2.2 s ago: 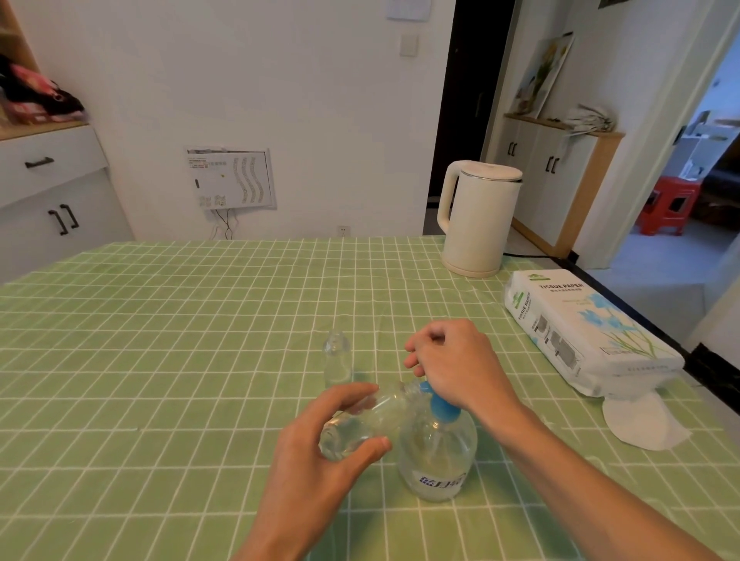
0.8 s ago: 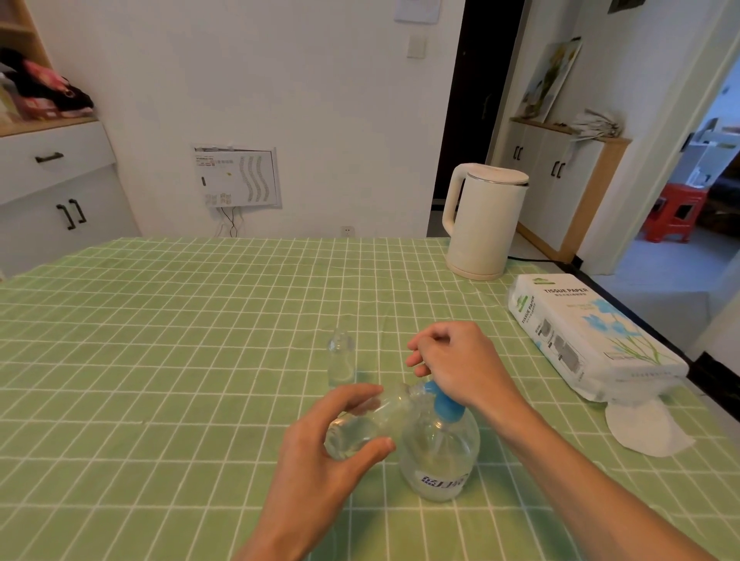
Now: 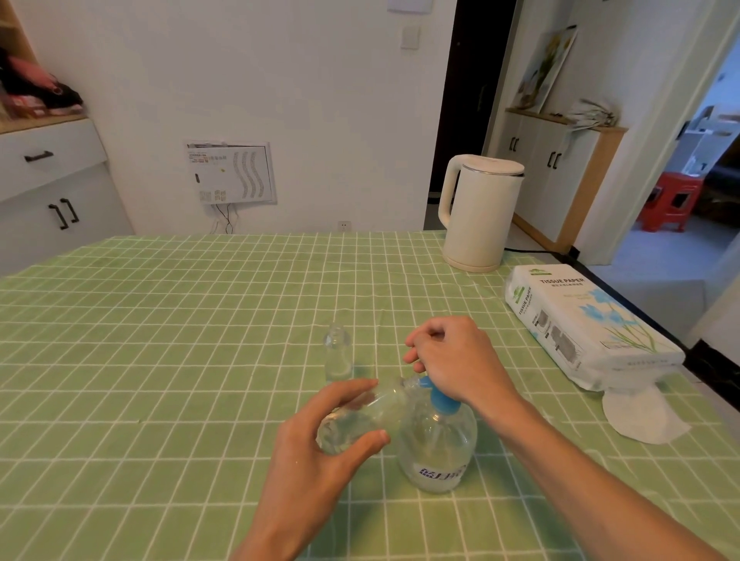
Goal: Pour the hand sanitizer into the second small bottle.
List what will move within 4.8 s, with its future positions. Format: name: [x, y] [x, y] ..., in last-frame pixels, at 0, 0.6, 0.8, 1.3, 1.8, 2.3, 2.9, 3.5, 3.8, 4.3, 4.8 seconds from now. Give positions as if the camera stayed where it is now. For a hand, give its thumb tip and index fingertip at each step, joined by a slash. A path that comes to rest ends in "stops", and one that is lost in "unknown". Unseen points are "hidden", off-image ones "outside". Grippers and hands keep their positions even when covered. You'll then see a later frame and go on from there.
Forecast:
right hand: [417, 333]/[403, 348] [417, 332]/[403, 351] [420, 332]/[408, 352] [419, 333]/[405, 353] [417, 328]/[411, 350] [418, 336]/[405, 356] [421, 326]/[402, 334] [418, 324]/[404, 338] [419, 325]/[403, 339] [416, 327]/[405, 343] [418, 330]/[403, 348]

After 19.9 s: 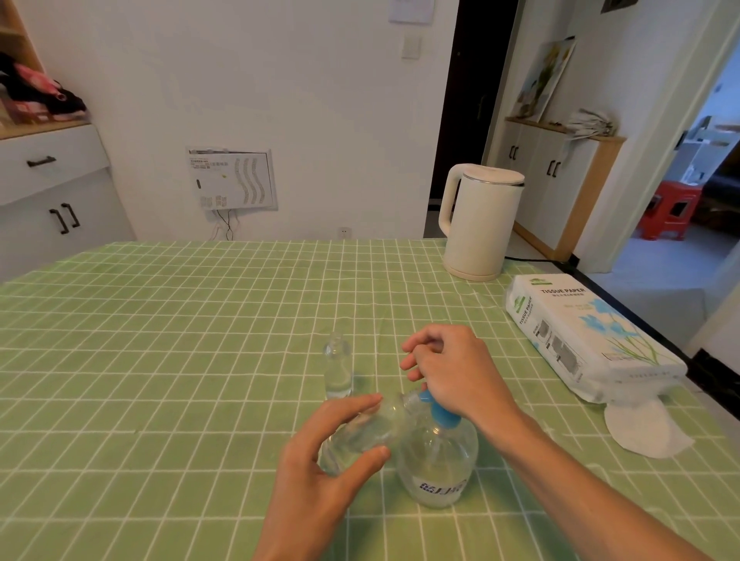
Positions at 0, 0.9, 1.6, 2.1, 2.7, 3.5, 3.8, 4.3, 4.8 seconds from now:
right hand: [422, 346]/[401, 351] [419, 346]/[398, 353] [419, 341]/[399, 351] stops

